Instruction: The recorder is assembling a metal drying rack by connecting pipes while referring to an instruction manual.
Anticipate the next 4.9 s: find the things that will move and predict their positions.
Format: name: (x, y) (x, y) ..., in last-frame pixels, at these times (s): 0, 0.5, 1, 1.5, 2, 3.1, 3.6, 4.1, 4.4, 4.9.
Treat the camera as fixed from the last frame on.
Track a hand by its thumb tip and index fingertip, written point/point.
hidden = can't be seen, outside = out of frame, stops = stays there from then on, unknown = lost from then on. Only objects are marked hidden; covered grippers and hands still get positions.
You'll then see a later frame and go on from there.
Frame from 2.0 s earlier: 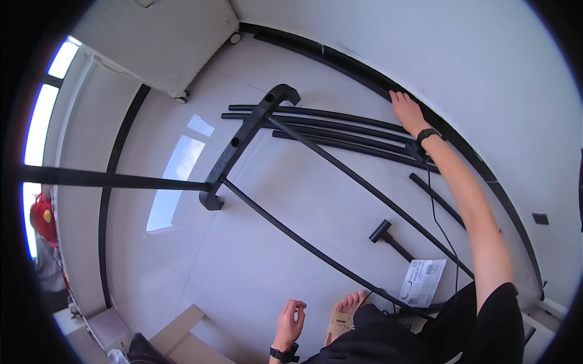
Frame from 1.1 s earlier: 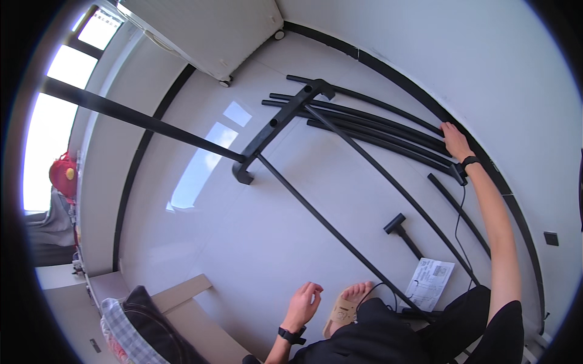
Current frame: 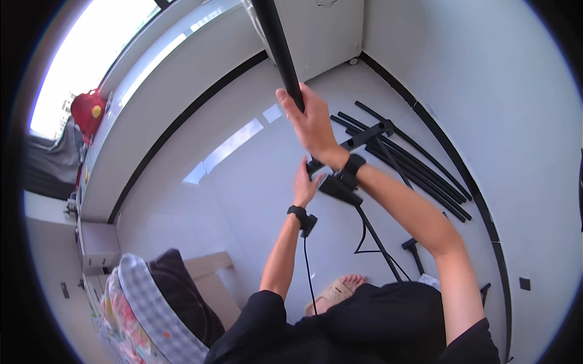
black rack base frame with two rails: (392, 209) (376, 209) (401, 222) (408, 251) (370, 264) (367, 273) (368, 267) (378, 272) stops
extra-long black pipe: (287, 73) (333, 79) (504, 142) (495, 199) (471, 189) stops
bundle of black pipes: (410, 168) (410, 168) (410, 168) (410, 168) (410, 168) (410, 168) (401, 161) (439, 175) (436, 182) (413, 214)
left hand: (323, 172)/(308, 155) (327, 165)/(321, 157) (326, 164)/(319, 155) (302, 166)/(298, 159) (261, 202)/(255, 197) (253, 194)/(253, 191) (252, 196)/(253, 193) (283, 186)/(280, 179) (409, 234)/(412, 193) (447, 237)/(453, 221)
right hand: (276, 91)/(289, 104) (292, 69)/(313, 96) (492, 139)/(507, 162) (495, 228)/(497, 235) (478, 207)/(485, 214) (436, 195)/(451, 164) (431, 182)/(434, 168) (454, 187)/(456, 184) (455, 222)/(459, 219) (428, 272)/(445, 262)

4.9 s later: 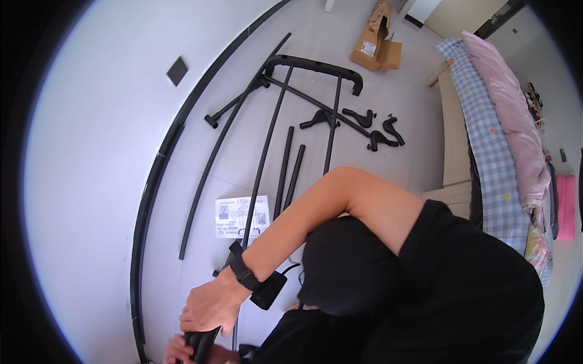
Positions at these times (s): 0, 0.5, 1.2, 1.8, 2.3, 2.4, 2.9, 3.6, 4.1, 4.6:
bundle of black pipes: (200, 344) (206, 346) (176, 355) (162, 337) (161, 341) (148, 316) (145, 316) (152, 322) (147, 307) (168, 313)
medium black pipe: (319, 105) (315, 100) (352, 103) (279, 147) (83, 339) (91, 350) (111, 360) (111, 338) (63, 244) (193, 197)
pair of long black pipes: hidden hidden hidden hidden hidden hidden hidden (78, 302) (59, 219) (197, 180)
left hand: (185, 355)/(172, 349) outside (169, 325)/(162, 333) (173, 317)/(158, 323) (169, 315)/(160, 319) (172, 304)/(167, 307) (171, 298)/(168, 300) (173, 301)/(177, 303) (168, 302)/(172, 311) (183, 304)/(187, 312)
right hand: (222, 329)/(198, 321) (357, 124)/(358, 116) (416, 128)/(416, 129) unknown

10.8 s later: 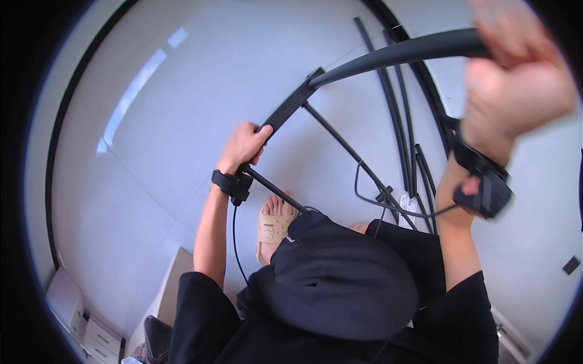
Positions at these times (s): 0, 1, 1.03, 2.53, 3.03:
black rack base frame with two rails: (342, 187) (353, 198) (354, 197) (354, 171) (351, 179)
long black pipe: (428, 47) outside stops
long black pipe: hidden (393, 112) (393, 113) (457, 80) (384, 64)
left hand: (269, 127)/(262, 145) (231, 130)/(228, 133) (232, 128)/(229, 131) (238, 114)/(247, 117) (234, 112)/(248, 118)

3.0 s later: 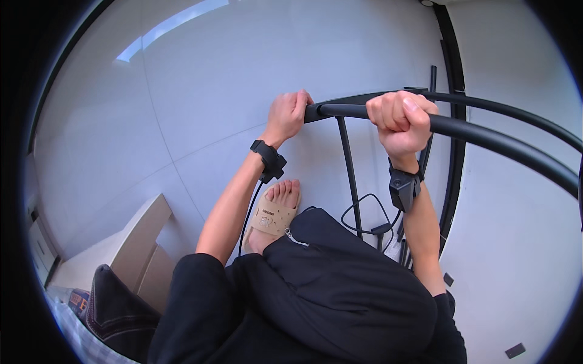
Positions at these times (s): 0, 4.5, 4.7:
left hand: (305, 88)/(311, 102) (333, 114)/(316, 107) (335, 113)/(321, 105)

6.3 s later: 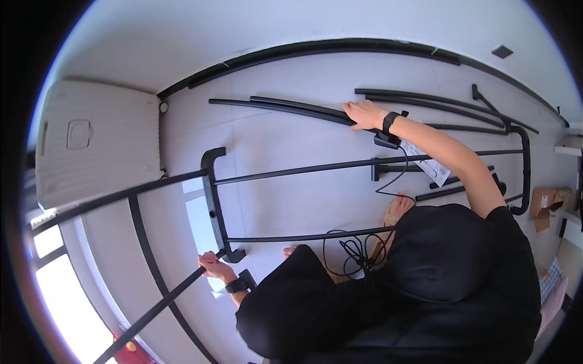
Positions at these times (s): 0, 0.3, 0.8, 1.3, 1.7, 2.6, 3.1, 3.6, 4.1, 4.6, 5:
black rack base frame with two rails: (364, 198) (364, 196) (385, 194) (311, 209) (267, 305) (267, 305) (267, 305) (437, 192) (441, 191) (444, 187) (440, 197)
long black pipe: (118, 196) (118, 196) (145, 184) (110, 203) (76, 218) (76, 218) hidden hidden hidden hidden hidden
long black pipe: (159, 307) (150, 297) (190, 262) (156, 278) (130, 293) (130, 293) hidden hidden hidden hidden hidden
long black pipe: (305, 111) (325, 102) (491, 113) (499, 190) (203, 32) (135, 126) (551, 131) (556, 173) (553, 182) (543, 186) (544, 181)
left hand: (197, 253)/(208, 262) (194, 256)/(194, 266) (308, 237)/(292, 235) (285, 231)/(272, 228) (266, 240)/(258, 236) (282, 245)/(272, 238) (288, 219)/(287, 218) (300, 219)/(299, 221) (335, 226)/(326, 235) (342, 218)/(329, 233) (335, 225)/(323, 239)
right hand: (353, 126)/(349, 105) (354, 107)/(353, 98) (480, 117)/(481, 127) (507, 171)/(499, 170) (253, 104)/(243, 101) (192, 153)/(181, 139) (535, 132)/(538, 121) (559, 160)/(553, 171) (553, 167)/(549, 178) (557, 178)/(550, 188) (554, 172)/(547, 182)

